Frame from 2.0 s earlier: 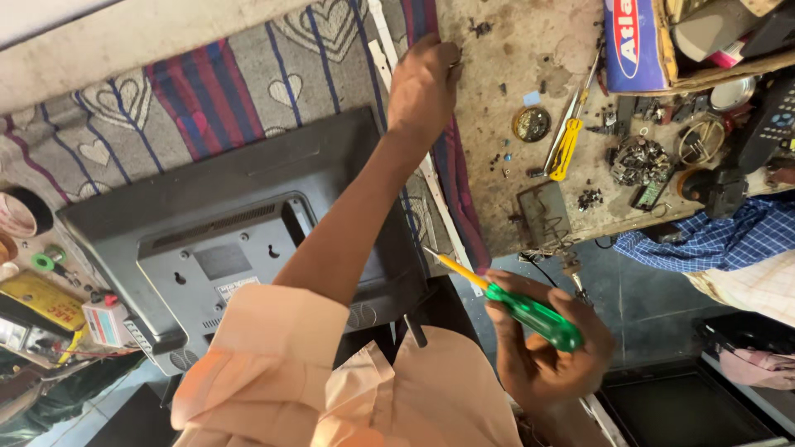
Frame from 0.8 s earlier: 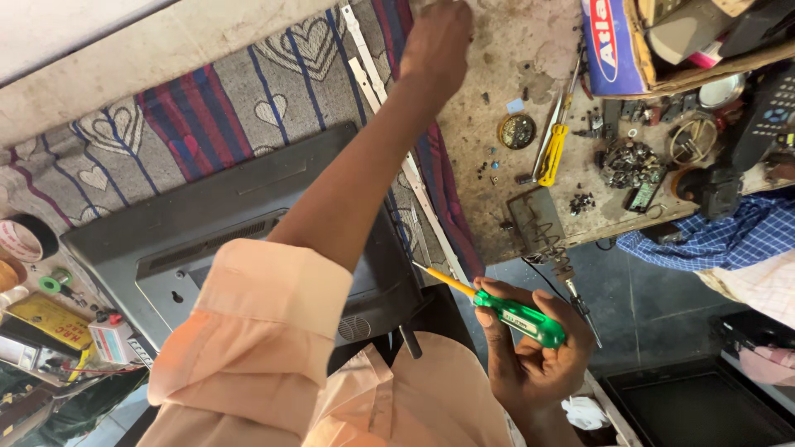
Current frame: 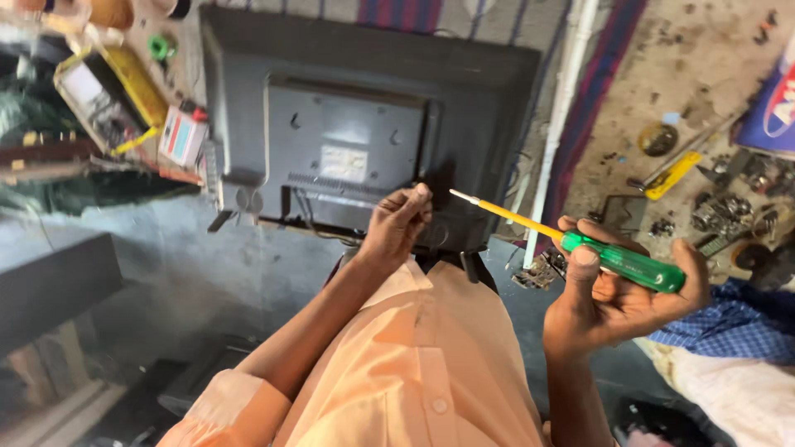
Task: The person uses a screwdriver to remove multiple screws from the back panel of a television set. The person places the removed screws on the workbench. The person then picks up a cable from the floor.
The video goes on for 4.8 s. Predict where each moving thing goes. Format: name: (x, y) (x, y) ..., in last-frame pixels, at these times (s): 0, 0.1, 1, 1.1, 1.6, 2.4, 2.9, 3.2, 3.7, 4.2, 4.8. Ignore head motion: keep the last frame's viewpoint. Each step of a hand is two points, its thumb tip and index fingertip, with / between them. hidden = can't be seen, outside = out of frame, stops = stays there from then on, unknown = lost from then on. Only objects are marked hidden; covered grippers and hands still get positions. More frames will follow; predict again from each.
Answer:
green-handled screwdriver with yellow shaft: (571, 241) (515, 248) (407, 251) (383, 236) (357, 220) (330, 180) (352, 178) (350, 170) (343, 159) (315, 207) (314, 204)
left hand: (424, 189)/(427, 197) (403, 200)/(407, 209) (381, 182)/(396, 177) (385, 179)/(398, 170) (389, 178)/(400, 177) (380, 167)/(373, 157) (374, 146)/(384, 132) (313, 155)/(325, 145) (315, 198)/(324, 196) (323, 186)/(338, 186) (323, 175)/(337, 176)
right hand: (587, 242)/(668, 245) (526, 251)/(600, 248) (414, 257)/(452, 259) (392, 240)/(418, 238) (366, 216)/(372, 210) (326, 199)/(341, 132) (342, 173)/(344, 133) (345, 170)/(340, 135) (345, 156)/(345, 141) (319, 203)/(337, 186) (314, 200)/(333, 183)

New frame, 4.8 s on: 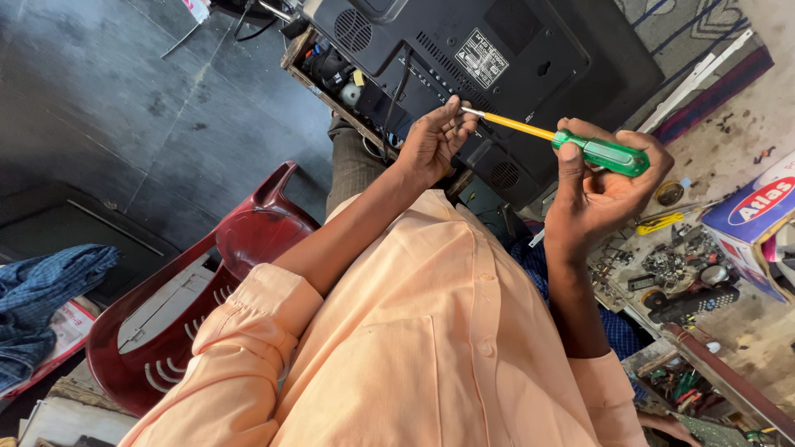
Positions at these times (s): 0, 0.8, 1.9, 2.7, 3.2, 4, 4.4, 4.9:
green-handled screwdriver with yellow shaft: (559, 139) (528, 128) (507, 120) (518, 106) (512, 112) (531, 116) (683, 150) (759, 313)
left hand: (452, 98)/(464, 108) (460, 103)/(476, 97) (469, 105)/(466, 108) (470, 102)/(466, 106) (471, 104)/(466, 108) (478, 108)/(477, 108) (523, 110)/(512, 117) (734, 132)/(750, 128)
right hand: (568, 137)/(619, 137) (530, 135)/(569, 126) (498, 127)/(559, 89) (510, 113)/(560, 75) (495, 114)/(561, 71) (512, 109)/(547, 99) (669, 138)/(716, 139) (757, 318)/(787, 340)

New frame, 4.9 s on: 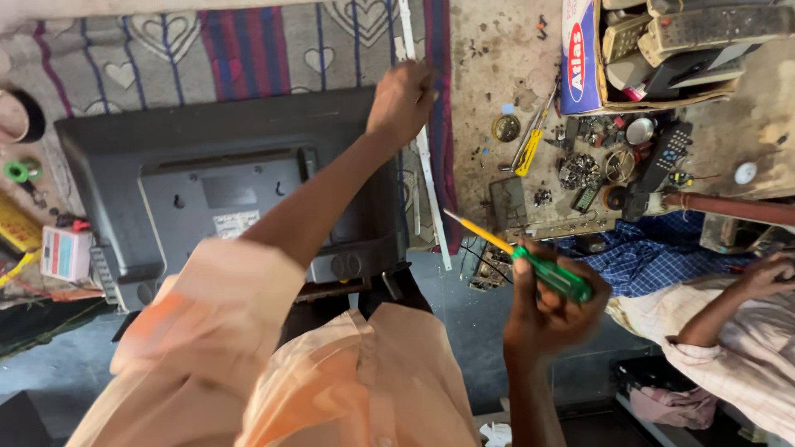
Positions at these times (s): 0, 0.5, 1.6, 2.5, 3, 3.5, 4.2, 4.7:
green-handled screwdriver with yellow shaft: (519, 253) (547, 242) (516, 241) (348, 419) outside (370, 417) (314, 372) (310, 358)
left hand: (428, 91)/(431, 80) (449, 62)/(459, 57) (266, 203)/(277, 223) (316, 319)/(328, 320) (357, 340)/(366, 346) (371, 303)/(381, 304) (366, 278)/(368, 269) (363, 275)/(369, 267)
right hand: (524, 258)/(564, 256) (551, 245)/(590, 243) (523, 243)/(564, 243) (351, 425)/(380, 435) outside (376, 426)/(398, 441) (323, 373)/(322, 382) (318, 355)/(312, 361)

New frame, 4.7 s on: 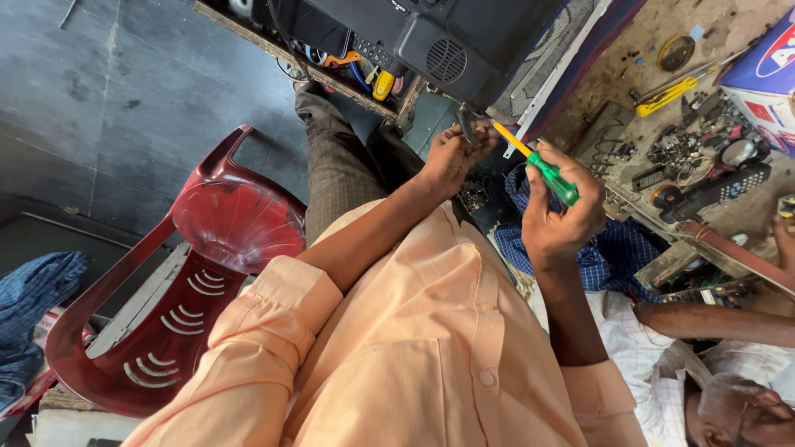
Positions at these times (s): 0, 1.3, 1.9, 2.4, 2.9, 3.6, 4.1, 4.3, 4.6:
green-handled screwdriver with yellow shaft: (535, 160) (526, 139) (536, 132) (570, 150) (531, 147) (575, 159) (517, 116) (409, 83) (303, 45)
left hand: (478, 131)/(485, 128) (507, 122)/(499, 109) (493, 116)/(486, 103) (523, 121)/(507, 103) (494, 126)/(489, 117) (496, 138)/(497, 124) (352, 106)/(358, 103) (298, 75)/(301, 80) (260, 38)/(270, 45)
right hand: (529, 164)/(563, 163) (501, 99)/(545, 69) (517, 86)/(569, 55) (555, 117)/(616, 101) (526, 140)/(569, 129) (572, 148)/(613, 149) (527, 104)/(582, 93) (418, 71)/(466, 46) (309, 37)/(348, 16)

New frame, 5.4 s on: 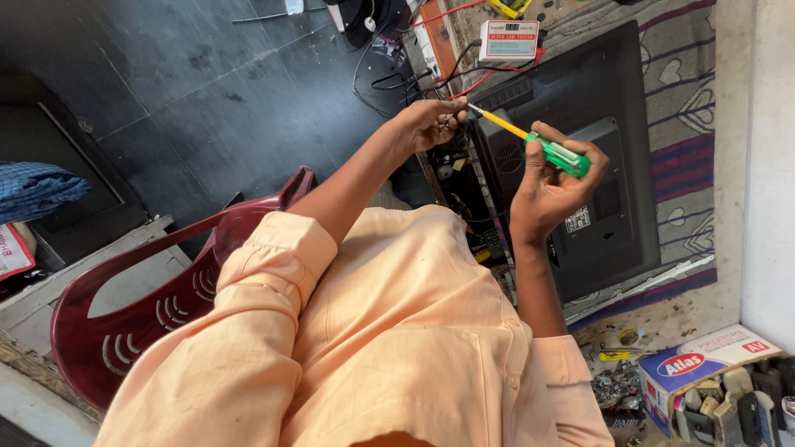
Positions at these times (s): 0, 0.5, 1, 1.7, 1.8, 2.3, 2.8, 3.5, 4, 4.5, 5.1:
green-handled screwdriver with yellow shaft: (532, 139) (514, 138) (512, 139) (512, 136) (512, 136) (508, 135) (512, 129) (517, 123) (557, 130) (561, 127) (547, 144)
left hand: (463, 96)/(464, 105) (474, 111)/(464, 118) (472, 119)/(458, 120) (469, 114)/(469, 111) (470, 113)/(471, 110) (469, 111)/(474, 109) (481, 118)/(498, 105) (495, 130)/(498, 118) (528, 114)/(526, 110) (530, 116)/(523, 116) (507, 119)/(499, 118)
right hand: (535, 139)/(566, 142) (506, 141)/(531, 137) (504, 136)/(528, 132) (504, 135)/(529, 132) (503, 135)/(529, 131) (500, 135)/(525, 130) (495, 131)/(547, 102) (498, 119)/(527, 98) (551, 132)/(583, 108) (559, 129)/(593, 121) (538, 131)/(580, 124)

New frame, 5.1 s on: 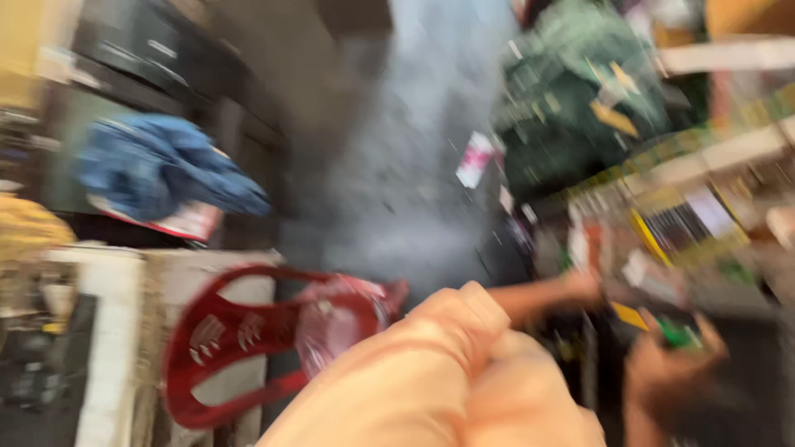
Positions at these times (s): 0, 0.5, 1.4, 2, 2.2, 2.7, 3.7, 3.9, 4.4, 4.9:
green-handled screwdriver with yellow shaft: (658, 328) (633, 309) outside outside outside outside outside outside outside outside
left hand: (606, 294)/(598, 290) (573, 274)/(566, 273) (543, 364)/(541, 366) (534, 391)/(528, 398) (534, 394)/(530, 402) (543, 404)/(536, 408) (548, 406)/(538, 406) (547, 402)/(540, 403) (534, 391)/(537, 396) (535, 394)/(537, 398)
right hand: (650, 314)/(693, 323) (626, 300)/(657, 304) outside outside outside outside outside outside outside outside

